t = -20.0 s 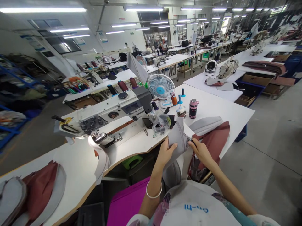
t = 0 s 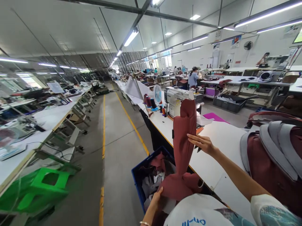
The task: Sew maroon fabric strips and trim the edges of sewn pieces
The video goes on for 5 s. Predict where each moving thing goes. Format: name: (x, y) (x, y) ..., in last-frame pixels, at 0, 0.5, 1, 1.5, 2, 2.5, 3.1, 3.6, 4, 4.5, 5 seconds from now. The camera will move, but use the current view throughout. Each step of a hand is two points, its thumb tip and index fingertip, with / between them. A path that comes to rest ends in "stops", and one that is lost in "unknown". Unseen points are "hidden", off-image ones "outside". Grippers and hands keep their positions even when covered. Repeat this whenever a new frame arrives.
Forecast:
maroon and grey sewn fabric piece: (184, 135) (215, 125) (221, 130) (217, 132) stops
maroon and grey sewn fabric piece: (184, 189) (212, 174) (196, 174) (195, 183) (198, 185) (200, 184) (198, 156) (198, 155) (201, 149) (200, 127) (194, 141)
dark thread snips: (197, 148) (213, 158) (222, 165) (216, 171) (211, 173) (209, 171) (206, 150) (205, 146) (220, 137) (212, 126) (205, 124)
right hand: (195, 141)/(189, 141) (218, 124)/(215, 122) (214, 154)/(215, 162) (206, 165)/(212, 174) (203, 169)/(211, 175) (201, 166)/(209, 172) (204, 152)/(207, 150) (203, 149)/(205, 146) (211, 138)/(214, 134) (200, 127)/(206, 129) (199, 124)/(202, 126)

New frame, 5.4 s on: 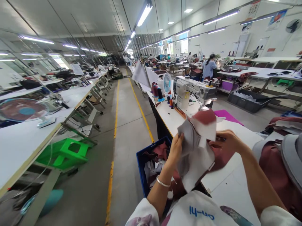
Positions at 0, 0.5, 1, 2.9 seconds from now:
maroon and grey sewn fabric piece: (197, 148) (194, 142) (191, 140) (214, 157)
dark thread snips: (220, 138) (205, 139) (202, 135) (222, 175)
left hand: (183, 133)/(186, 132) (181, 131)/(182, 129) (181, 134)/(184, 132) (206, 160)/(207, 162)
right hand: (212, 143)/(215, 141) (202, 140)/(203, 141) (200, 135)/(202, 138) (217, 166)/(217, 175)

